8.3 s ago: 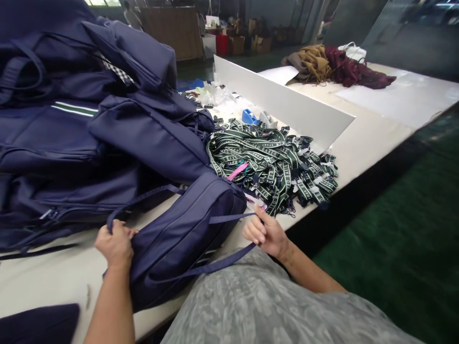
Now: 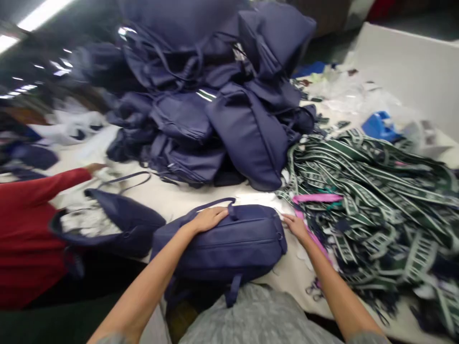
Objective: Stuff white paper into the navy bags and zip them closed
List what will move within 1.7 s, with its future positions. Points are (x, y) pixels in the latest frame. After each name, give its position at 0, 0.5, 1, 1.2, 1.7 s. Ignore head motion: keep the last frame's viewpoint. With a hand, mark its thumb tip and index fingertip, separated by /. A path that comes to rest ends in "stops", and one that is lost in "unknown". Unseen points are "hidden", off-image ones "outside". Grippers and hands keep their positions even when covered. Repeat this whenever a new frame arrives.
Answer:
navy zippered bag with handles: (222, 244) (219, 254) (224, 259) (223, 264) (221, 272)
left hand: (229, 213)/(232, 213) (225, 255)/(234, 236) (231, 252)/(237, 238) (230, 253)/(236, 243) (230, 259)/(235, 256)
right hand: (282, 217)/(280, 218) (247, 233)/(243, 221) (226, 219)/(228, 216) (222, 237)/(220, 229) (182, 243)/(183, 234)

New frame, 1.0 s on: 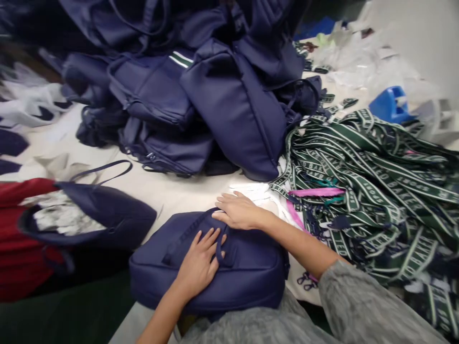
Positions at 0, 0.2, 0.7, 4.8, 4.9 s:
navy zippered bag with handles: (212, 266) (211, 269) (209, 278) (195, 250) (200, 249)
left hand: (220, 255)/(227, 239) (218, 258)/(226, 244) (217, 267)/(224, 262) (196, 205)/(203, 203) (198, 211)/(203, 206)
right hand: (212, 223)/(215, 215) (209, 241)/(208, 228) (165, 247)/(167, 234) (236, 268)/(230, 271) (221, 263)/(219, 259)

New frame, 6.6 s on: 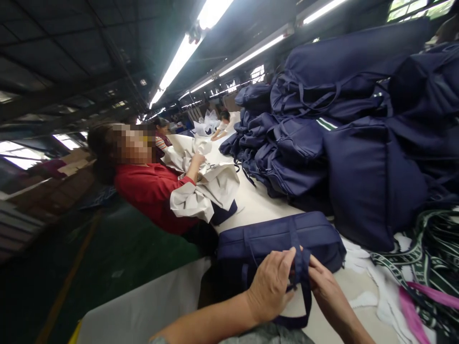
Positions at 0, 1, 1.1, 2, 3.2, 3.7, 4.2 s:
navy zippered bag with handles: (276, 250) (288, 247) (290, 248) (305, 267) (294, 267) (268, 272) (240, 277)
left hand: (295, 287)/(296, 250) (298, 275)/(299, 281) (289, 257)/(290, 260) (280, 281)/(274, 274) unknown
right hand: (302, 262)/(292, 246) (305, 251)/(296, 258) (311, 253)/(301, 259) (357, 281)/(343, 288) (391, 275)/(368, 267) unknown

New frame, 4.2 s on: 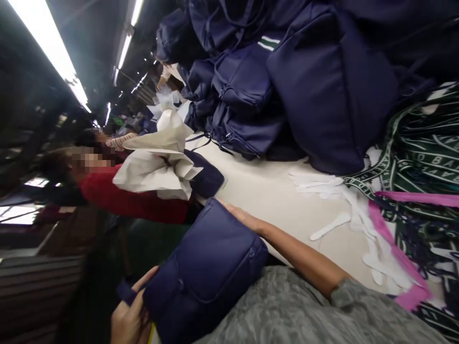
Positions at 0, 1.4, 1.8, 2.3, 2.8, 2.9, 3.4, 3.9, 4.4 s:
navy zippered bag with handles: (204, 268) (238, 243) (235, 244) (226, 246) (221, 247) (221, 247) (222, 249) (233, 241) (241, 240)
left hand: (156, 284)/(157, 273) (203, 251)/(206, 235) (200, 255)/(202, 240) (184, 257)/(189, 247) (179, 268)/(183, 262) (181, 268)/(184, 263) (182, 266)/(187, 260) (167, 259)/(173, 247) (203, 216)/(205, 208)
right hand: (224, 205)/(210, 197) (260, 200)/(255, 193) (250, 201)/(249, 194) (243, 199)/(237, 199) unknown

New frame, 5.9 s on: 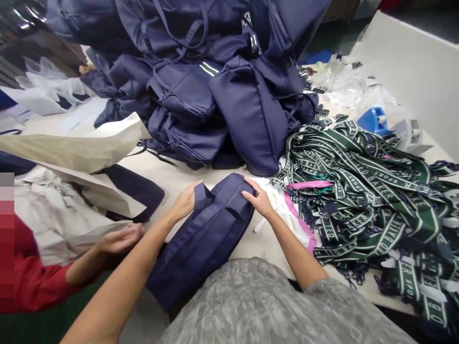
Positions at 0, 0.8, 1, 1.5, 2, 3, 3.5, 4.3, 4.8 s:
navy zippered bag with handles: (202, 239) (205, 238) (205, 231) (201, 234) (206, 235) (208, 234) (218, 236) stops
right hand: (243, 192)/(244, 178) (249, 187)/(249, 176) (249, 188)/(249, 178) (214, 215)/(212, 188) (219, 193)/(221, 177) (217, 185)/(215, 178) (233, 193)/(234, 189) (239, 192)/(240, 188) (240, 192)/(240, 188)

